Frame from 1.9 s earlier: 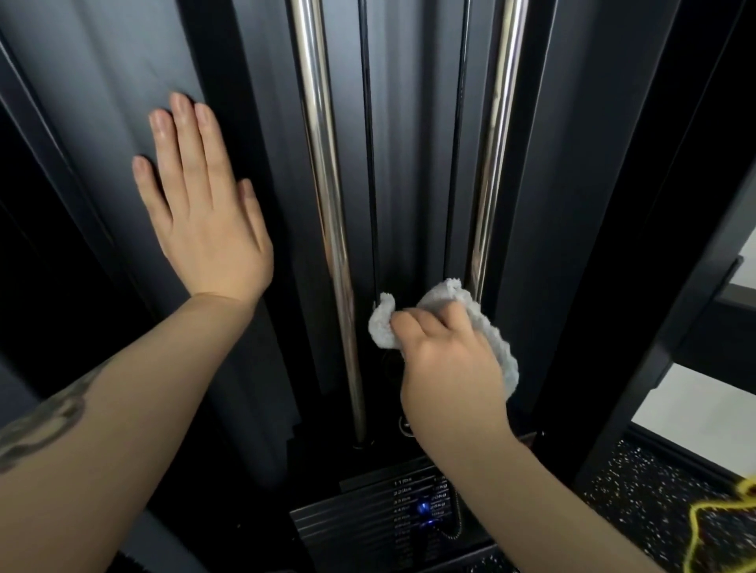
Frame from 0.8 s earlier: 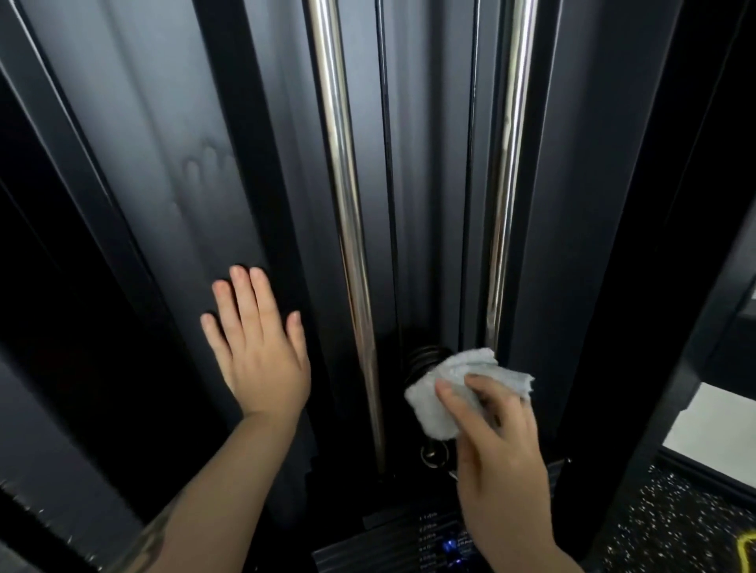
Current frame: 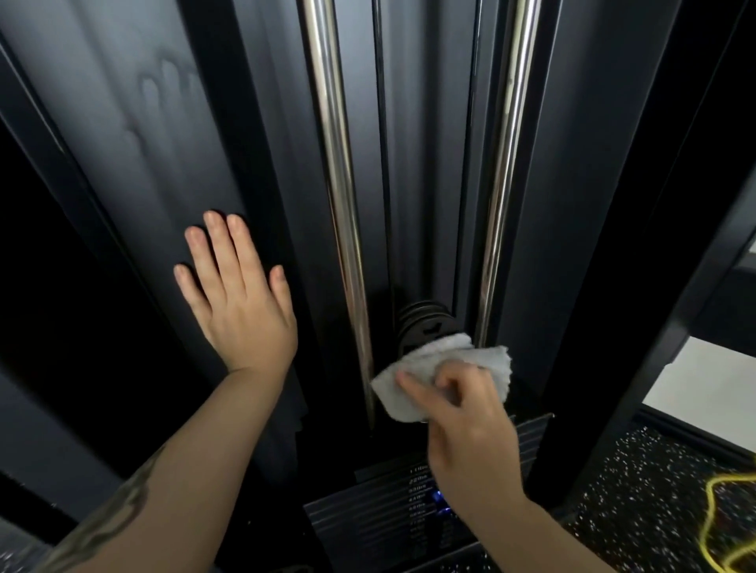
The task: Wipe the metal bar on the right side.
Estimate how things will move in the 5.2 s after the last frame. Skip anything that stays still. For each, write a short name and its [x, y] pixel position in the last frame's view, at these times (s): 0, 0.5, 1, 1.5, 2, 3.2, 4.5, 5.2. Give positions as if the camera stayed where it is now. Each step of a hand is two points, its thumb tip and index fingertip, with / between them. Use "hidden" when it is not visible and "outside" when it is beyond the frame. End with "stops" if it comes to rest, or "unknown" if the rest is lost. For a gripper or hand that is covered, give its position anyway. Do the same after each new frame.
light gray cleaning cloth: [442, 375] [497, 298] [461, 289] [439, 297] [442, 405] [458, 429] [427, 436] [423, 432]
right hand: [444, 409]/[410, 359] [488, 344]/[454, 304] [463, 319]/[435, 270] [416, 330]/[398, 299] [434, 435]/[412, 393] [452, 427]/[444, 389] [387, 502]/[386, 443] [399, 449]/[394, 431]

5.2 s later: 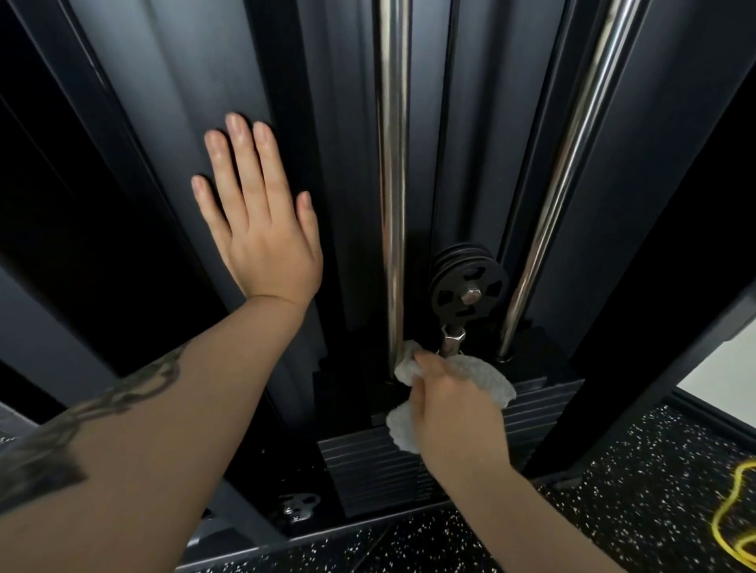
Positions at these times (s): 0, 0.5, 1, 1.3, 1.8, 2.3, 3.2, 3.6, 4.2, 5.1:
light gray cleaning cloth: [446, 384] [396, 401] [385, 391] [455, 414] [573, 402] [537, 377] [547, 375] [547, 389] [539, 380] [530, 393]
right hand: [419, 398]/[415, 379] [344, 436]/[343, 409] [336, 419]/[344, 393] [415, 431]/[410, 390] [577, 386]/[562, 345] [544, 346]/[523, 332] [537, 356]/[516, 348] [547, 355]/[520, 348] [536, 346]/[521, 346] [521, 372]/[508, 362]

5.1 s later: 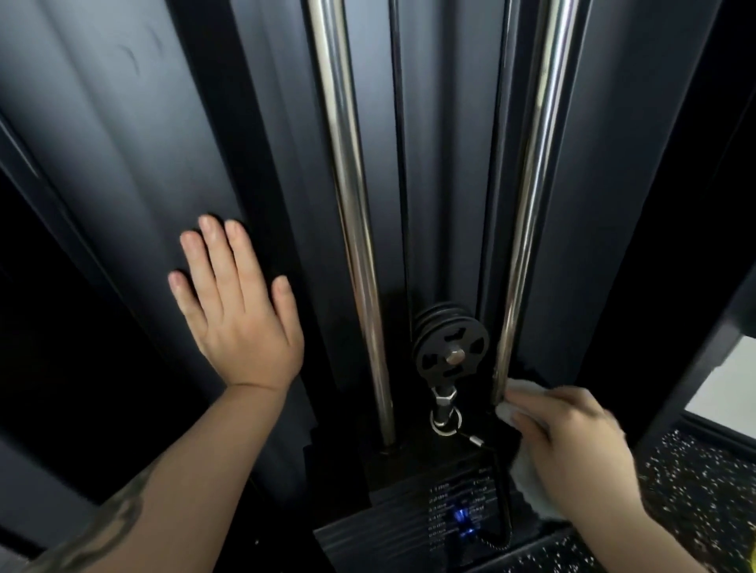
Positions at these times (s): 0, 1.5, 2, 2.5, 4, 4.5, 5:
light gray cleaning cloth: [532, 447] [562, 461] [560, 425] [528, 473] [395, 344] [321, 258] [323, 252]
right hand: [519, 424]/[504, 415] [560, 440]/[541, 409] [544, 402]/[515, 384] [526, 460]/[495, 429] [432, 314]/[448, 240] [329, 218]/[396, 118] [349, 218]/[387, 138]

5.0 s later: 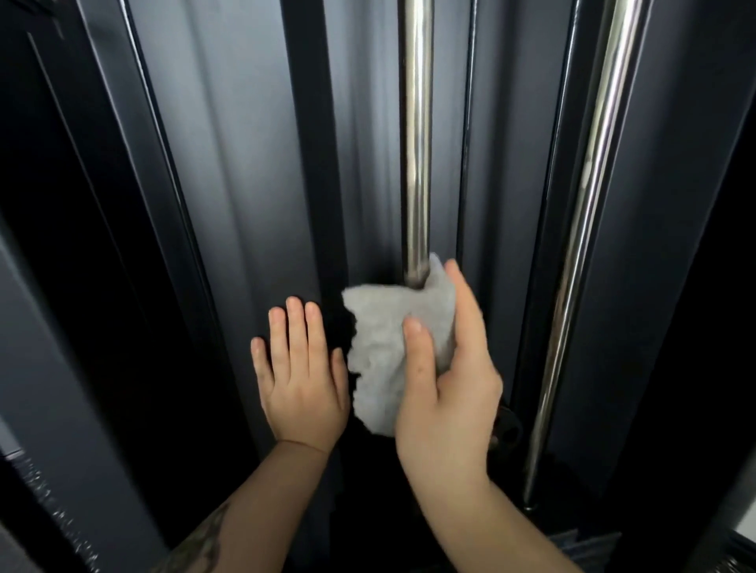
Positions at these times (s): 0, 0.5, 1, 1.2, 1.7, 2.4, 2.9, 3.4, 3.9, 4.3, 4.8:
light gray cleaning cloth: [390, 343] [387, 346] [397, 511] [386, 489] [399, 384] [374, 287] [373, 261] [372, 154] [359, 76] [363, 85] [360, 2]
left hand: [329, 342]/[300, 302] [326, 340]/[300, 302] [328, 341]/[298, 299] [327, 342]/[295, 299] [327, 350]/[303, 301] [321, 289]/[276, 213] [305, 224]/[250, 136] [307, 218]/[249, 141] [319, 216]/[255, 140] stops
right hand: [414, 318]/[450, 260] [417, 312]/[424, 272] [394, 498]/[417, 442] [398, 466]/[416, 415] [390, 393]/[437, 336] [388, 217]/[390, 208] [389, 186]/[388, 183] [399, 48]/[399, 78] outside outside outside

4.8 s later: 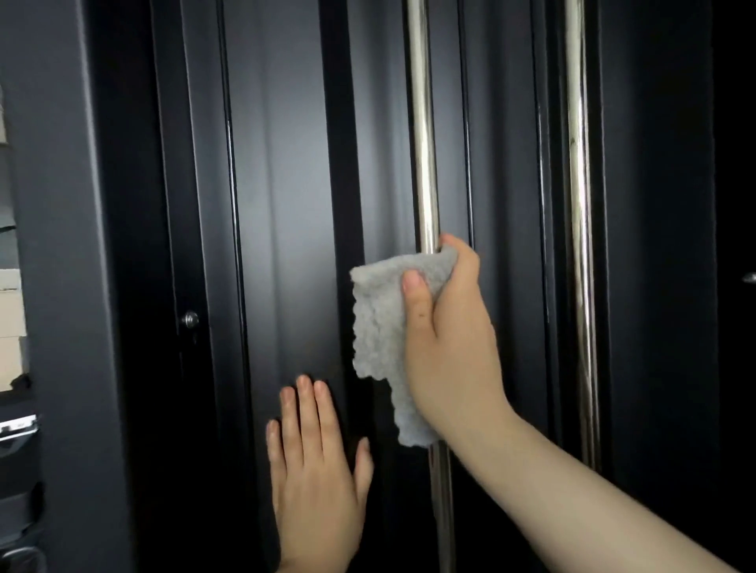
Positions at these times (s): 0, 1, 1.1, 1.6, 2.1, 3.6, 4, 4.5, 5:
light gray cleaning cloth: [396, 337] [373, 15] [376, 16] outside outside outside outside outside outside
left hand: [357, 435]/[311, 378] [317, 49]/outside [322, 49]/outside outside outside outside outside outside outside
right hand: [415, 270]/[437, 231] outside [407, 7]/[366, 5] outside outside outside outside outside outside

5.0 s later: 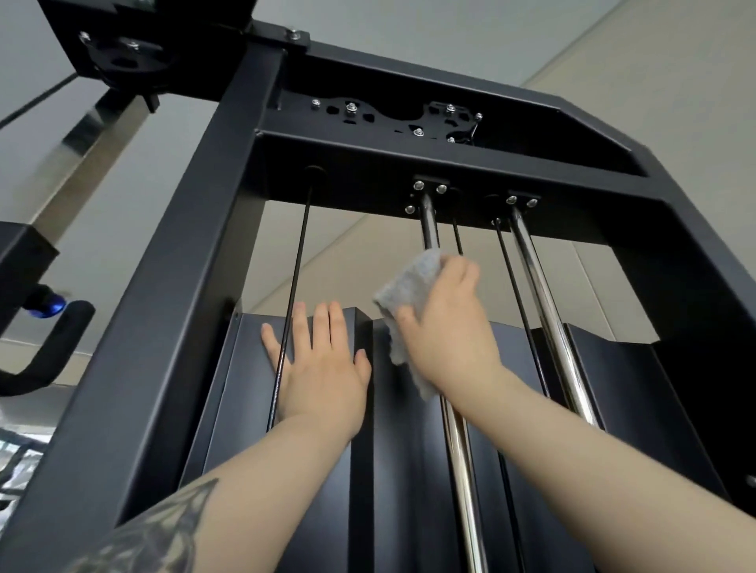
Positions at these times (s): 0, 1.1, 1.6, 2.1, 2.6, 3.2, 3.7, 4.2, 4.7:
light gray cleaning cloth: [409, 313] hidden [425, 253] [430, 274] [424, 308] [413, 260] [411, 244] [426, 264] [419, 295]
left hand: [357, 341]/[327, 289] [356, 347]/[327, 305] [358, 343]/[328, 297] stops

